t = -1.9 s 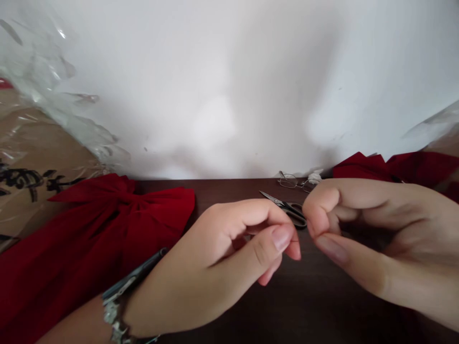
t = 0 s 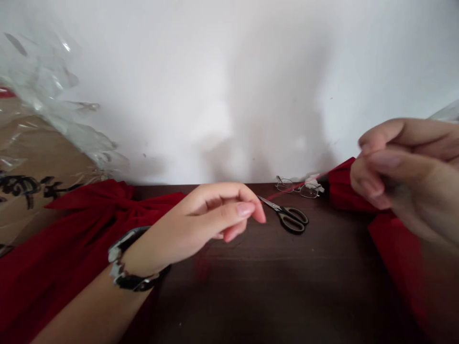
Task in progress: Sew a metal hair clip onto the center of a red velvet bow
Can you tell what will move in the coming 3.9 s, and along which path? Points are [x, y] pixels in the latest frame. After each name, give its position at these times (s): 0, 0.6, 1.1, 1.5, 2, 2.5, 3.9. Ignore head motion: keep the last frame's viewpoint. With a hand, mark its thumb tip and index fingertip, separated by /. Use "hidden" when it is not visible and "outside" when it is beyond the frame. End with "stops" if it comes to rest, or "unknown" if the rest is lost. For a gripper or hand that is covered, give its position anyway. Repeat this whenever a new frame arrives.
tangled red sewing thread: [283, 193] [319, 144] [285, 146] [253, 136] [201, 254] [242, 264] [397, 128]
left hand: [255, 203]/[264, 224] [223, 171]/[229, 166] [134, 133]/[140, 119] outside unknown
right hand: [358, 153]/[364, 158] outside outside unknown

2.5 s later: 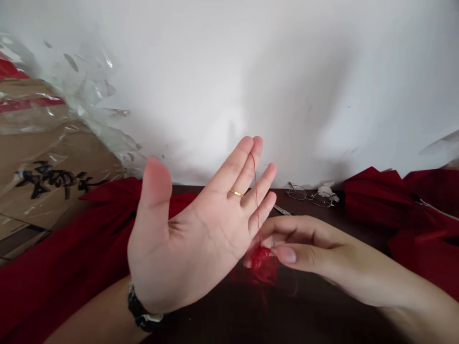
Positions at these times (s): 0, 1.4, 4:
tangled red sewing thread: [262, 260] [422, 140] [331, 198]
left hand: [152, 149]/[259, 136] [218, 169]/[220, 158] [247, 193]/[247, 197]
right hand: [268, 253]/[247, 248] [407, 149]/[392, 139] unknown

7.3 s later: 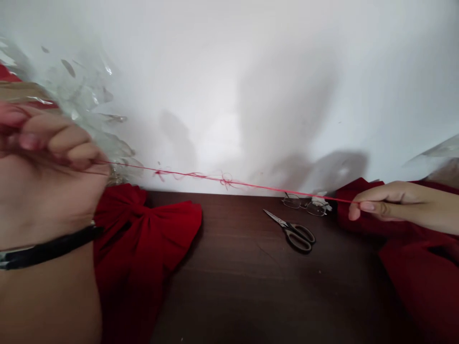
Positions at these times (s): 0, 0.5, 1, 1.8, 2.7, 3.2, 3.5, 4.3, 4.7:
tangled red sewing thread: [226, 182] [266, 187] [351, 199] [298, 236] [308, 216] [297, 208] [296, 240] [258, 213] [254, 213]

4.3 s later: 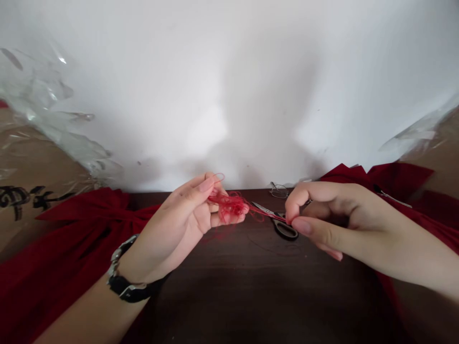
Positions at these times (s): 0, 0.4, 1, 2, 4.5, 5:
tangled red sewing thread: [232, 207] [228, 209] [241, 222] [249, 242] [332, 214] [315, 203]
left hand: [218, 176]/[223, 194] [219, 177]/[222, 204] [239, 220]/[227, 215] [261, 223]/[259, 244] [263, 246]/[244, 263] [255, 237]/[234, 254]
right hand: [285, 222]/[291, 231] [293, 221]/[296, 230] [306, 194]/[309, 205] [282, 227]/[287, 238] unknown

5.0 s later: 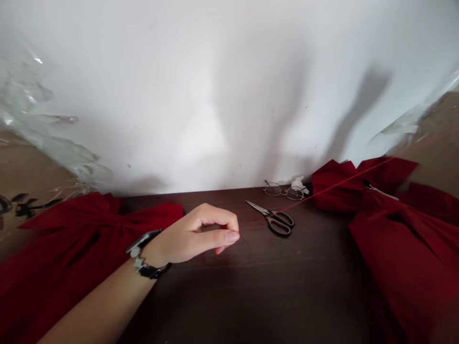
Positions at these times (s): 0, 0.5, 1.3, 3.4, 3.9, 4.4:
tangled red sewing thread: [301, 201] [291, 209] [252, 239] hidden hidden [137, 212]
left hand: [243, 237]/[222, 255] [216, 239]/[225, 216] [249, 240]/[246, 247] unknown

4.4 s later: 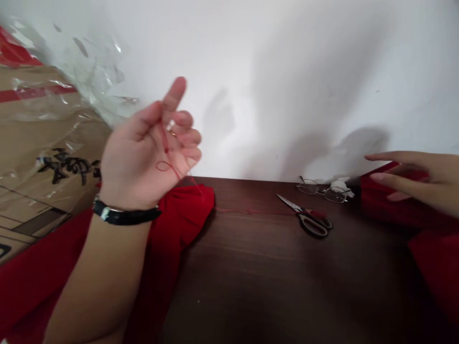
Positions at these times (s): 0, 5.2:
tangled red sewing thread: [190, 182] outside
left hand: [163, 106]/[184, 80] [219, 167]/[214, 156]
right hand: [357, 179]/[358, 164] outside

